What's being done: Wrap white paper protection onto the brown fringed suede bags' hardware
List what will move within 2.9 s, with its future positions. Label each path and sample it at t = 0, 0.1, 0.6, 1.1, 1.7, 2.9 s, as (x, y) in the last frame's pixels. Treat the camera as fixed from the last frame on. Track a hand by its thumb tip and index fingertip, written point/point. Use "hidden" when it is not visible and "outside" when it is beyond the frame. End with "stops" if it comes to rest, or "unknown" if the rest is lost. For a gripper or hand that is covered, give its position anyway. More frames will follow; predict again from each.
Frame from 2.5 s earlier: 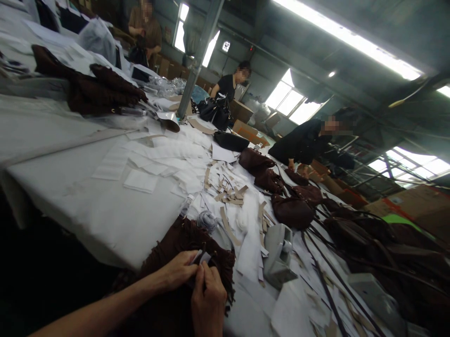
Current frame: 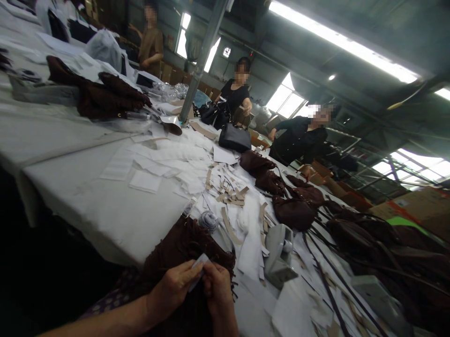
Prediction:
left hand: (198, 275)/(208, 269) (198, 277)/(209, 270) (207, 260)/(206, 278) (211, 263)/(207, 276) (204, 263)/(198, 276) (206, 265)/(202, 276)
right hand: (205, 259)/(207, 275) (208, 259)/(208, 275) (206, 258)/(206, 270) (207, 260)/(204, 274) (284, 281)/(273, 281) (267, 286)/(262, 292)

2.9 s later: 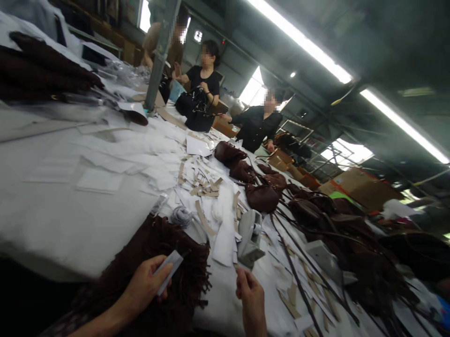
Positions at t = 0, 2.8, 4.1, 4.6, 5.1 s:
white protective paper piece: (168, 271) hidden (169, 260) stops
brown fringed suede bag: (153, 273) hidden (161, 252) (160, 254) (159, 256)

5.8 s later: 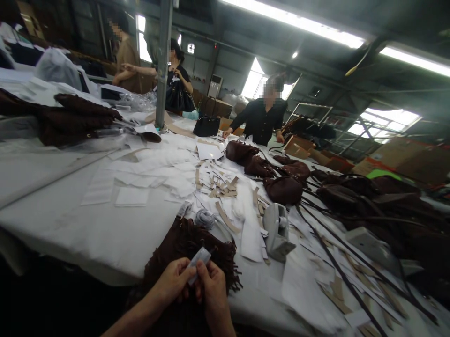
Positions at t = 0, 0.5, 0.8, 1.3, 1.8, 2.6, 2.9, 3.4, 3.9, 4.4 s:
piece of clear tape: hidden hidden hidden (288, 237) (286, 251) (197, 262) stops
right hand: (198, 260)/(193, 267) (213, 260)/(205, 262) (305, 246)/(301, 247) (292, 235)/(291, 240) (288, 246)/(285, 260) (198, 260)/(200, 275) (197, 259)/(203, 280) (195, 257)/(198, 278) (198, 265)/(197, 272) (198, 265)/(195, 274)

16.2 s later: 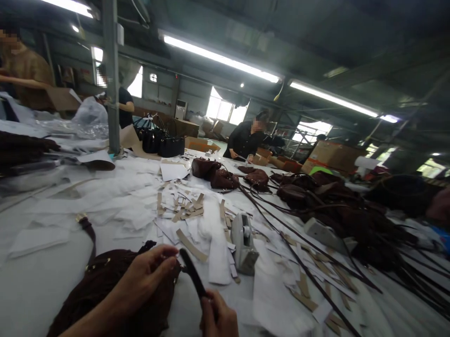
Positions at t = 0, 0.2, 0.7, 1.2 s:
brown fringed suede bag: (116, 292) (122, 288) (126, 285) (116, 290)
left hand: (178, 258)/(179, 259) (212, 246)/(209, 251) (219, 260)/(219, 263) (223, 256)/(214, 259)
right hand: (211, 292)/(205, 295) (232, 289)/(227, 295) (238, 295)/(231, 301) (240, 296)/(233, 301)

